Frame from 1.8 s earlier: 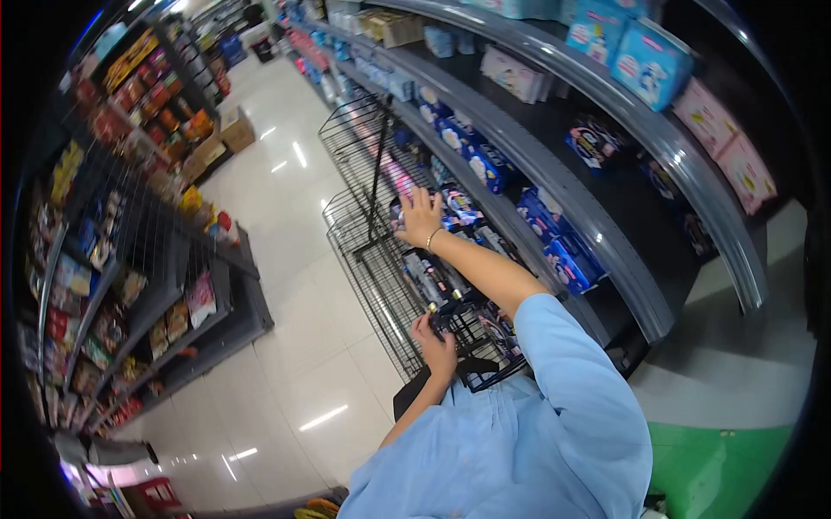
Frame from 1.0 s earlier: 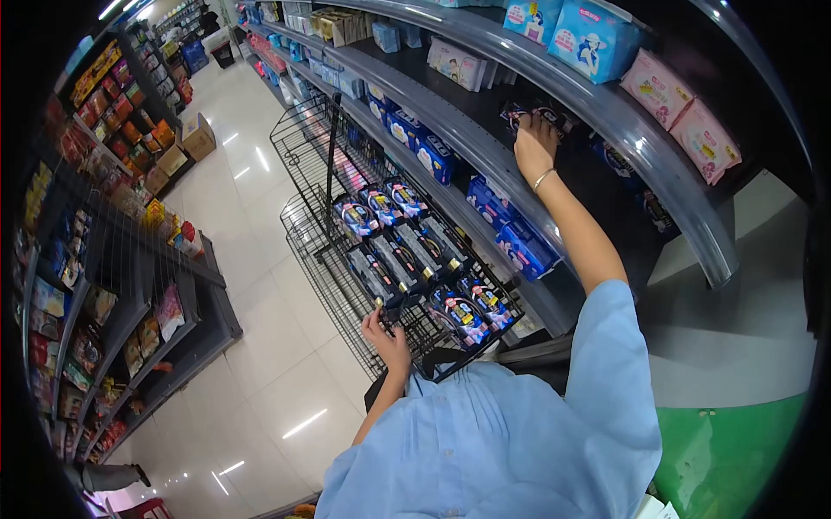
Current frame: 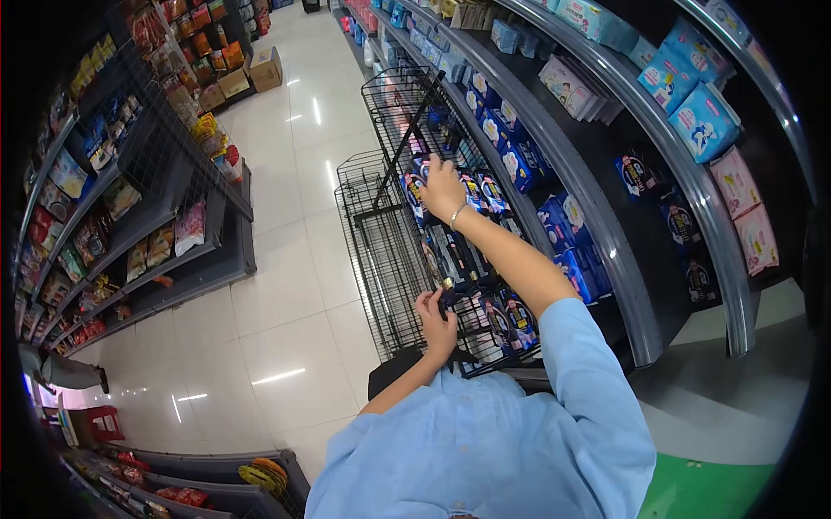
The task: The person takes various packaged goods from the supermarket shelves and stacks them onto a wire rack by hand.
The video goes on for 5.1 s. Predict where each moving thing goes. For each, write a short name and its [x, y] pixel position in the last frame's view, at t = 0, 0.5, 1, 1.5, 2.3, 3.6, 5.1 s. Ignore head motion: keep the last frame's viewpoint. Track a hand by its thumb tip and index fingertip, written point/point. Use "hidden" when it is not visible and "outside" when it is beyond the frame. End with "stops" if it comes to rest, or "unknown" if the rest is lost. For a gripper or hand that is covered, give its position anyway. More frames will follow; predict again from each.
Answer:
left hand: [448, 313]/[438, 289] [449, 313]/[438, 288] [449, 314]/[439, 291] [451, 308]/[432, 293] [383, 437]/[391, 437] [288, 387]/[287, 387] [268, 251]/[266, 254]
right hand: [422, 188]/[433, 156] [418, 198]/[423, 174] [401, 214]/[413, 190] [467, 377]/[451, 349] [456, 370]/[451, 347] [438, 344]/[456, 323] [446, 328]/[473, 338]

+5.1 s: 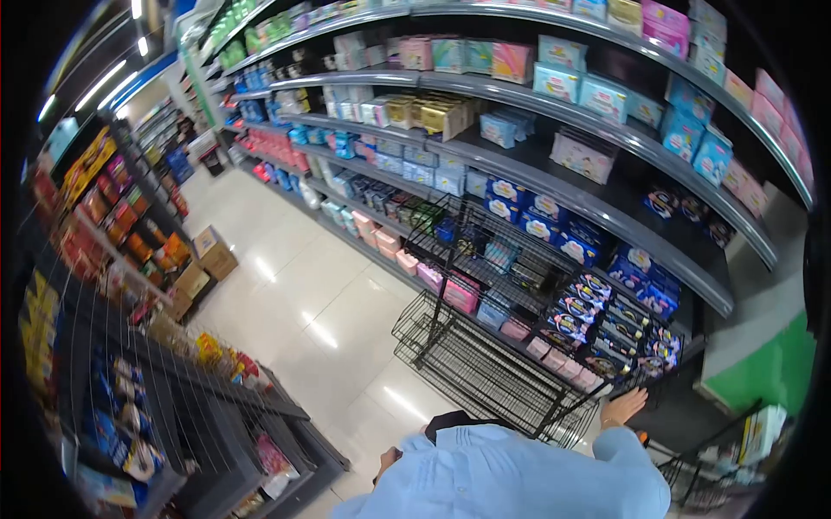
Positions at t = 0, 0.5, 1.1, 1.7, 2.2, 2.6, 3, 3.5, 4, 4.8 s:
left hand: [403, 451]/[400, 455] [345, 339]/[356, 342] [254, 492]/outside [252, 503]/outside [237, 510]/outside [229, 456]/[304, 518] [251, 517]/outside outside outside [317, 386]/[329, 379]

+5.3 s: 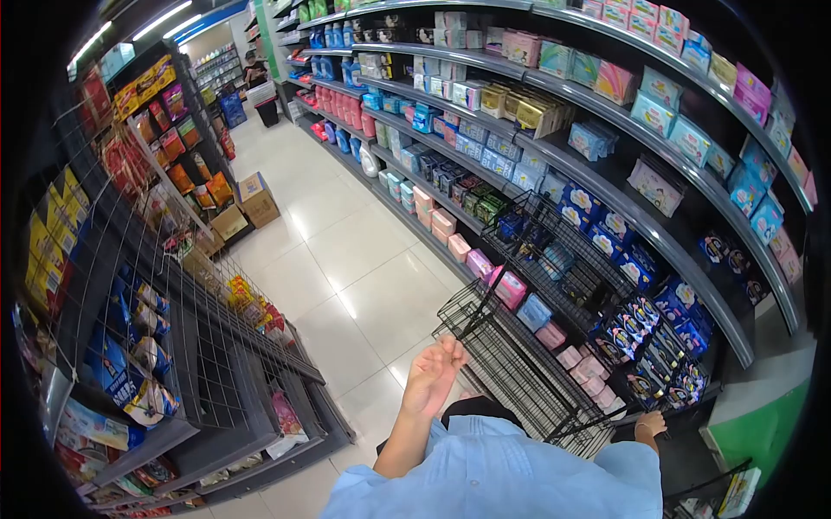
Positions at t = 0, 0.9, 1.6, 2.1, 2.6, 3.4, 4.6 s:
left hand: [433, 362]/[443, 367] outside [522, 510]/[526, 497] outside/[568, 493] [488, 405]/[482, 386] [455, 407]/[458, 399] [736, 479]/[759, 453]

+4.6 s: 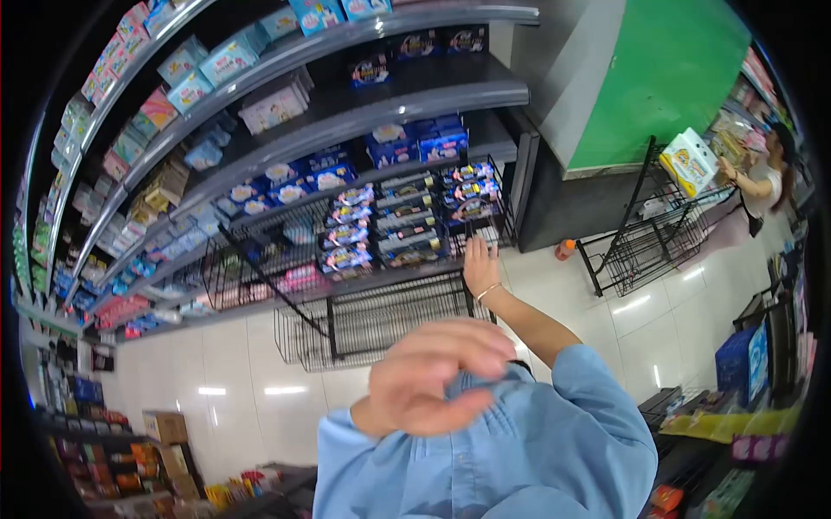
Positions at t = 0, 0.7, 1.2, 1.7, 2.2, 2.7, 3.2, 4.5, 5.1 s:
blue and pink sanitary pad pack: [471, 196] [471, 196] [471, 196] [471, 196] [471, 196] [471, 196] [471, 196] [471, 74] [465, 52]
left hand: [493, 396]/[457, 366] [723, 283]/[720, 221] [560, 244]/[543, 212] [618, 145]/[606, 127] [583, 110]/[581, 100] [600, 100]/[598, 78] [654, 145]/[674, 185] [486, 124]/[467, 115] [482, 193]/[474, 193]
right hand: [469, 258]/[472, 238] [552, 278]/[550, 265] [551, 234]/[548, 224] [534, 70]/[526, 66] outside outside [586, 136]/[553, 145] [475, 60]/[463, 59] [461, 40]/[455, 32]

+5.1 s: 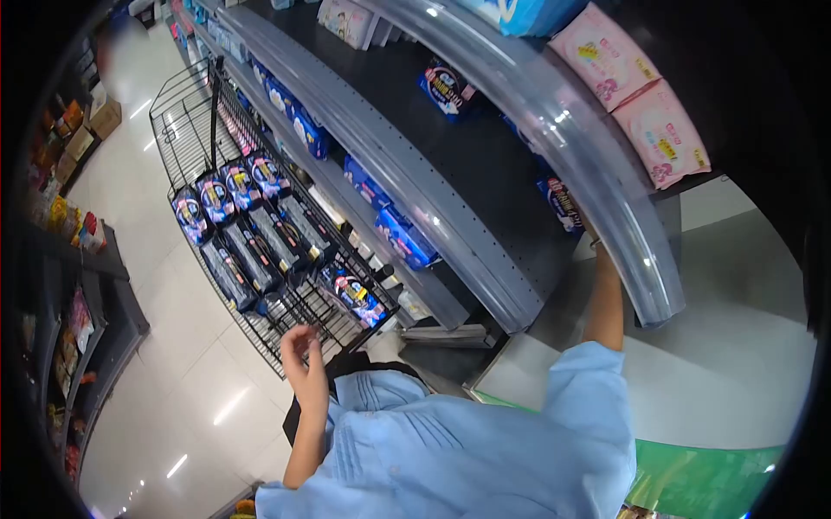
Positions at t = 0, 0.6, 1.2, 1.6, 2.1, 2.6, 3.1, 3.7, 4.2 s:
blue and pink sanitary pad pack: [357, 296] [357, 296] [344, 297] [545, 230] [553, 218] [567, 232] stops
black and blue 350 pad pack: [229, 274] [229, 274] [229, 274] [229, 274] [229, 274] [229, 274] [224, 274] [258, 268] [491, 151]
left hand: [314, 341]/[307, 330] [304, 376]/[287, 351] [308, 376]/[293, 341] [309, 366]/[306, 341] [304, 367]/[300, 349] [305, 368]/[299, 349] [311, 365]/[300, 338] [306, 371]/[302, 350] [306, 368]/[301, 349]
right hand: [576, 191]/[586, 176] [363, 294]/[368, 258] [343, 318]/[366, 289] [558, 256]/[587, 239] [563, 225]/[581, 219] [480, 224]/[499, 190] [234, 318]/[227, 274] [292, 293]/[300, 236] [500, 171]/[526, 146]

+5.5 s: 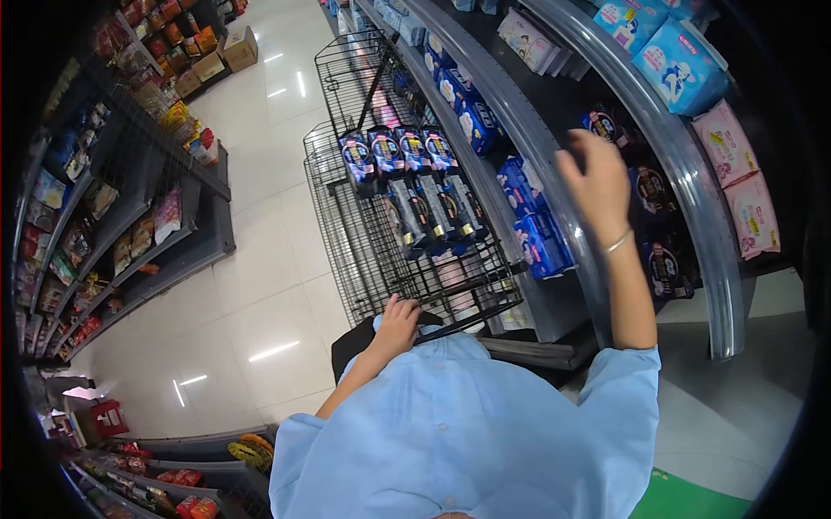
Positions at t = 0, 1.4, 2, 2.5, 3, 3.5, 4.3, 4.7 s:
black and blue 350 pad pack: [405, 215] [633, 195] [639, 189] [648, 196] [648, 196] hidden hidden hidden
black and blue 350 pad pack: [432, 209] [432, 209] [432, 209] [432, 209] [443, 222] [632, 202] stops
right hand: [564, 155]/[576, 135] [633, 214]/[656, 186] [639, 207]/[663, 178] [466, 199]/[462, 180] [466, 216]/[466, 189] [645, 224]/[658, 206] [489, 221]/[492, 190] [455, 227]/[458, 201]

